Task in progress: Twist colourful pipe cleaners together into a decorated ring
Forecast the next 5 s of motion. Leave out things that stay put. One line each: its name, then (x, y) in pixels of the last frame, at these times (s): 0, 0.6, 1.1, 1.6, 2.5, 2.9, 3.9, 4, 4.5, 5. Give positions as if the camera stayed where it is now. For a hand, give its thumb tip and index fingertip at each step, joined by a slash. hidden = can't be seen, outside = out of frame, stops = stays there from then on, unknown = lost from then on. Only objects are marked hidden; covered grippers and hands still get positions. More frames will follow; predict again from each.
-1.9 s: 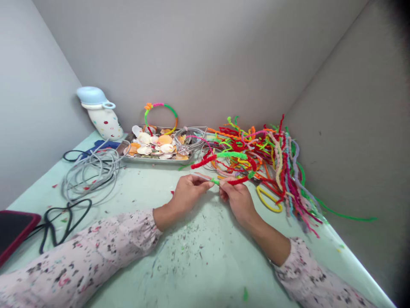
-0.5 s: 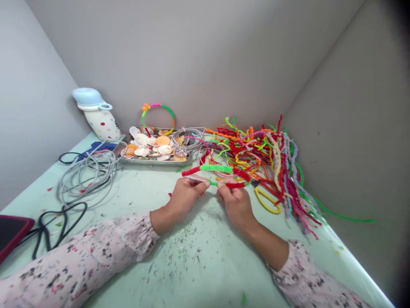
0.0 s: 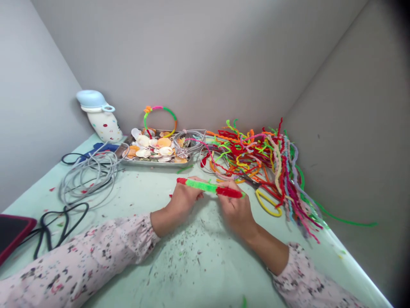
red and green pipe-cleaner headband: (210, 187) (215, 174) (221, 168) (220, 169) (221, 169) (220, 167) (220, 165) (220, 164) (220, 166) (223, 164)
left hand: (206, 186)/(205, 192) (209, 186)/(207, 185) (209, 185)/(211, 183) (208, 183)/(212, 183) (208, 183)/(208, 188) (208, 183)/(206, 190) (206, 184)/(206, 193) (206, 185)/(206, 194) (206, 184)/(207, 193) (210, 188)/(210, 194)

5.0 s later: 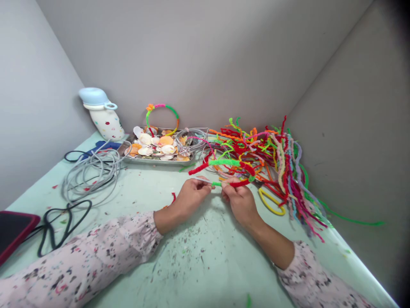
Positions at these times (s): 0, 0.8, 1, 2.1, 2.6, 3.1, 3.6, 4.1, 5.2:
red and green pipe-cleaner headband: (227, 162) (230, 154) (230, 153) (227, 157) (231, 157) (230, 154) (228, 156) stops

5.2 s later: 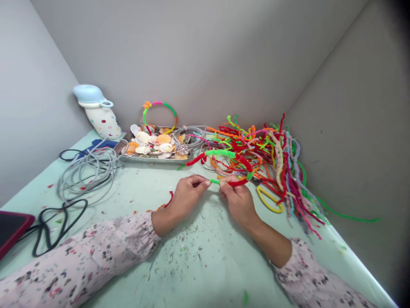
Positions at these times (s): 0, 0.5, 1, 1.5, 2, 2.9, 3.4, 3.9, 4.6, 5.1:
red and green pipe-cleaner headband: (223, 153) (221, 156) (216, 164) (215, 168) (221, 160) (227, 161) (229, 142) (230, 145) (217, 145) (214, 149)
left hand: (210, 182)/(211, 186) (211, 181)/(209, 186) (211, 182)/(207, 188) (211, 181)/(205, 190) (212, 181)/(209, 188) (212, 181)/(211, 185) (211, 176)/(210, 179) (211, 179)/(215, 181) (190, 161)/(198, 164) (197, 162)/(201, 168)
right hand: (223, 182)/(222, 190) (223, 183)/(220, 189) (221, 184)/(217, 185) (221, 185)/(217, 185) (221, 182)/(220, 188) (224, 182)/(223, 190) (224, 182)/(226, 189) (225, 182)/(225, 189) (229, 181)/(231, 187) (238, 170)/(235, 174)

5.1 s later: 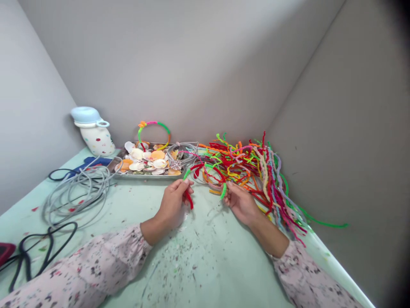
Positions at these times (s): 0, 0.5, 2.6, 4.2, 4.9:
red and green pipe-cleaner headband: (205, 165) (203, 164) (202, 170) (200, 176) (200, 176)
long red pipe cleaner: hidden hidden hidden (265, 132) (231, 176)
left hand: (190, 179)/(193, 184) (183, 177)/(191, 181) (187, 183)/(183, 177) (184, 180)/(187, 179) (209, 196)/(211, 201)
right hand: (227, 184)/(225, 188) (221, 190)/(218, 189) (217, 194)/(216, 192) (269, 146)/(268, 148) (243, 158)/(243, 157)

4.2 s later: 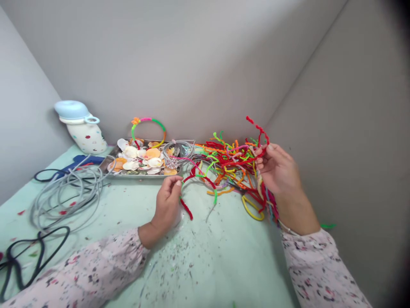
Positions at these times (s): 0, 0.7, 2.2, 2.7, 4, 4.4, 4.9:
long red pipe cleaner: (263, 133) (228, 178) (236, 189) (240, 195) (222, 161) (225, 167) (237, 178)
left hand: (181, 181)/(183, 179) (205, 198)/(208, 202) (218, 231)/(220, 232) (218, 235)/(222, 238) (213, 213)/(216, 217) (213, 214)/(211, 217) (210, 214)/(207, 218)
right hand: (266, 148)/(265, 150) (240, 159)/(240, 158) (253, 157)/(257, 161) (260, 155)/(265, 160) (215, 198)/(209, 200) (215, 200)/(213, 201) (212, 199)/(212, 202)

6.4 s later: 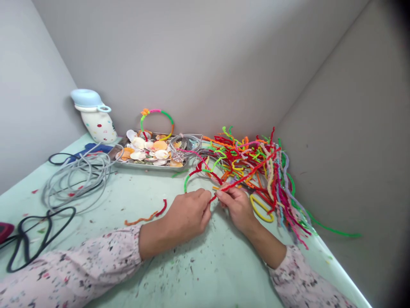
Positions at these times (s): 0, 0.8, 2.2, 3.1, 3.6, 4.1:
left hand: (210, 207)/(208, 210) (214, 211)/(208, 215) (212, 208)/(209, 214) (218, 205)/(220, 210) (207, 204)/(209, 207) (210, 199)/(219, 206)

